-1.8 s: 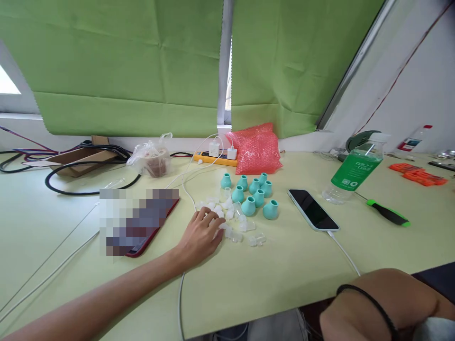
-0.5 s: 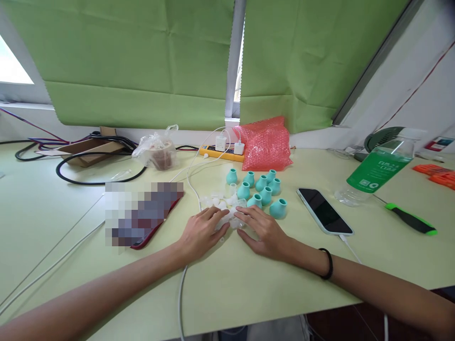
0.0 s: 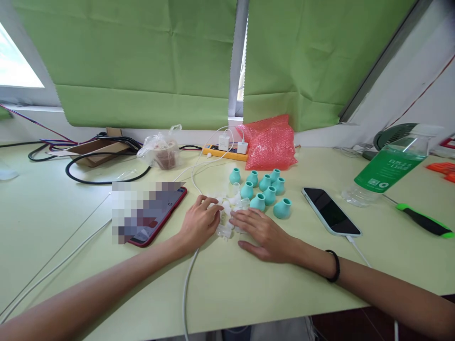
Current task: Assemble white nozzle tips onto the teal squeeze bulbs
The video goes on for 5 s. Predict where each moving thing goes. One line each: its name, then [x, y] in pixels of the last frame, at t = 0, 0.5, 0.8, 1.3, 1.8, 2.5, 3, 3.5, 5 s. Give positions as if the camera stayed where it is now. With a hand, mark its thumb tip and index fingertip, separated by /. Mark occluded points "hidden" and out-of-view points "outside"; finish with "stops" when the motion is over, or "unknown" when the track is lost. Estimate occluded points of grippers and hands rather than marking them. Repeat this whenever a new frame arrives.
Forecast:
left hand: [219, 212]/[225, 209] [221, 213]/[226, 211] [224, 217]/[226, 214] [224, 220]/[227, 218] [225, 216]/[229, 216] [238, 245]/[245, 250] [237, 232]/[240, 227] [241, 237]/[248, 233] [238, 238]/[252, 230]
right hand: [242, 241]/[231, 224] [244, 232]/[241, 231] [245, 231]/[237, 226] [252, 233]/[250, 226] [252, 227]/[244, 216] [252, 227]/[255, 221] [250, 240]/[251, 230] [247, 242]/[248, 231] [246, 244]/[248, 232]

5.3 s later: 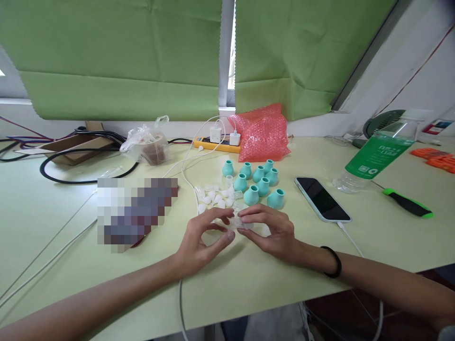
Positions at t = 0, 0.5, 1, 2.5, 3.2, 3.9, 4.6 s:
teal squeeze bulb: [251, 196] [251, 196] [251, 196] [257, 224] [253, 230] [255, 234] [215, 234]
clear plastic connector: [240, 221] [234, 226] [232, 230] [226, 222] [232, 231] [236, 237] [216, 210]
left hand: [232, 234]/[238, 216] [238, 236]/[235, 221] [238, 238]/[235, 226] [231, 231]/[230, 214] [236, 237]/[237, 228] [237, 247]/[247, 235] [221, 219]/[223, 212]
right hand: [241, 232]/[240, 225] [241, 233]/[238, 221] [240, 236]/[237, 227] [245, 228]/[244, 218] [247, 229]/[244, 230] [243, 246]/[247, 245] [245, 223]/[239, 205]

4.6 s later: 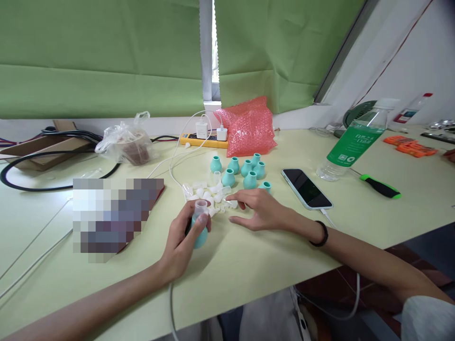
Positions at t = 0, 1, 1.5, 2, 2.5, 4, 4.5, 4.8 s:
teal squeeze bulb: [200, 233] [201, 228] [203, 229] [205, 236] [206, 243] [198, 174] stops
clear plastic connector: [201, 208] [211, 215] [217, 219] [221, 228] [222, 233] [197, 161] stops
white nozzle tip: hidden hidden [231, 206] [232, 223] [231, 227] [197, 155] stops
left hand: [206, 217]/[209, 210] [214, 217]/[216, 208] [221, 226]/[216, 222] [226, 233]/[225, 222] [224, 238]/[226, 226] [203, 222]/[207, 214] [201, 218]/[210, 212] [211, 226]/[220, 205]
right hand: [233, 218]/[227, 202] [222, 220]/[214, 213] [237, 210]/[229, 204] [239, 229]/[230, 224] [237, 231]/[226, 224] [193, 148]/[200, 152] [225, 203]/[222, 196] [233, 192]/[228, 183]

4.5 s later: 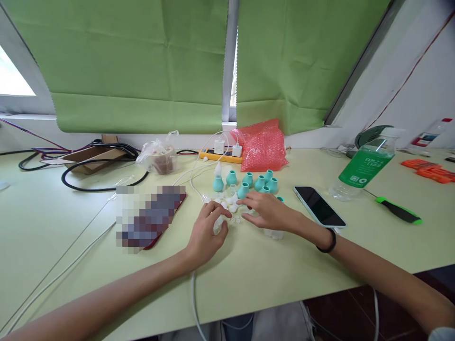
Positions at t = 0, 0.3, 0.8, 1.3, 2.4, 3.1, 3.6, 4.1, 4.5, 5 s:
teal squeeze bulb: [242, 191] [244, 191] [245, 193] [231, 219] [220, 205] stops
left hand: [223, 222]/[231, 218] [230, 231]/[239, 213] [230, 232]/[238, 222] [233, 228]/[234, 211] [224, 211]/[224, 200] [225, 211]/[225, 200] [222, 212]/[222, 196] [221, 214]/[227, 205] [223, 213]/[226, 203] [221, 209]/[224, 202]
right hand: [243, 212]/[240, 206] [250, 202]/[245, 194] [251, 195]/[243, 192] [245, 216]/[236, 203] [244, 218]/[238, 218] [238, 225]/[231, 219] [244, 215]/[237, 207] [245, 211]/[235, 209] [247, 214]/[238, 209] [248, 213]/[239, 208]

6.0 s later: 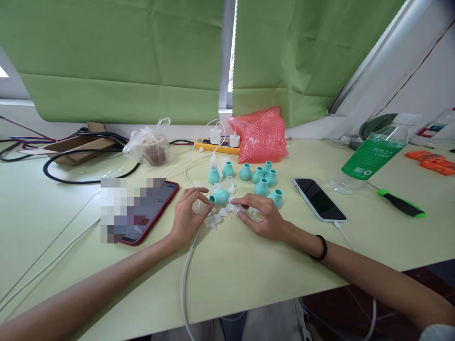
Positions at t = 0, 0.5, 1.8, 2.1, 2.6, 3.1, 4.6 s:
clear plastic connector: [240, 207] [248, 202] [232, 218] stops
left hand: [212, 202]/[211, 203] [214, 233]/[217, 231] [225, 223]/[228, 220] [225, 224]/[230, 220] [222, 219]/[228, 214] [224, 220]/[230, 214] [224, 230]/[237, 211]
right hand: [241, 213]/[231, 204] [246, 209]/[240, 200] [234, 218]/[229, 206] [235, 216]/[233, 209] [235, 215]/[235, 208] [236, 215]/[235, 208] [236, 213]/[238, 211]

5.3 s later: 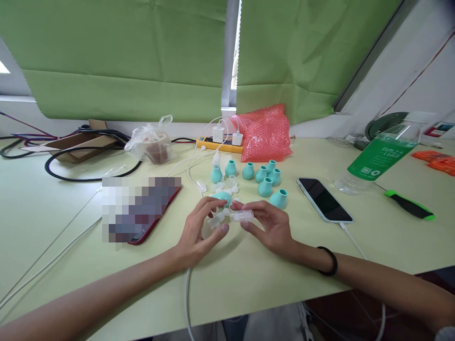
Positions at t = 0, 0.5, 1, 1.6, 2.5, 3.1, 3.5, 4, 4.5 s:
teal squeeze bulb: [223, 198] [223, 198] [223, 198] [222, 198] [246, 202] [250, 223] [250, 223] [251, 226] [251, 229]
clear plastic connector: [242, 216] [237, 231] [229, 225] [220, 215] [216, 203] [229, 222] [231, 222] [234, 227] hidden
left hand: [227, 226]/[231, 205] [236, 243]/[239, 228] [233, 235]/[227, 228] [220, 218]/[219, 213] [219, 209]/[216, 200] [233, 228]/[235, 218] [232, 229]/[237, 219] [233, 233]/[240, 225] [232, 237]/[244, 228]
right hand: [243, 226]/[243, 210] [240, 239]/[234, 231] [259, 205]/[250, 193] [232, 214]/[225, 205] [248, 212]/[243, 208] [244, 223]/[243, 220] [243, 220]/[239, 217] [244, 227]/[238, 227] [239, 242]/[238, 238]

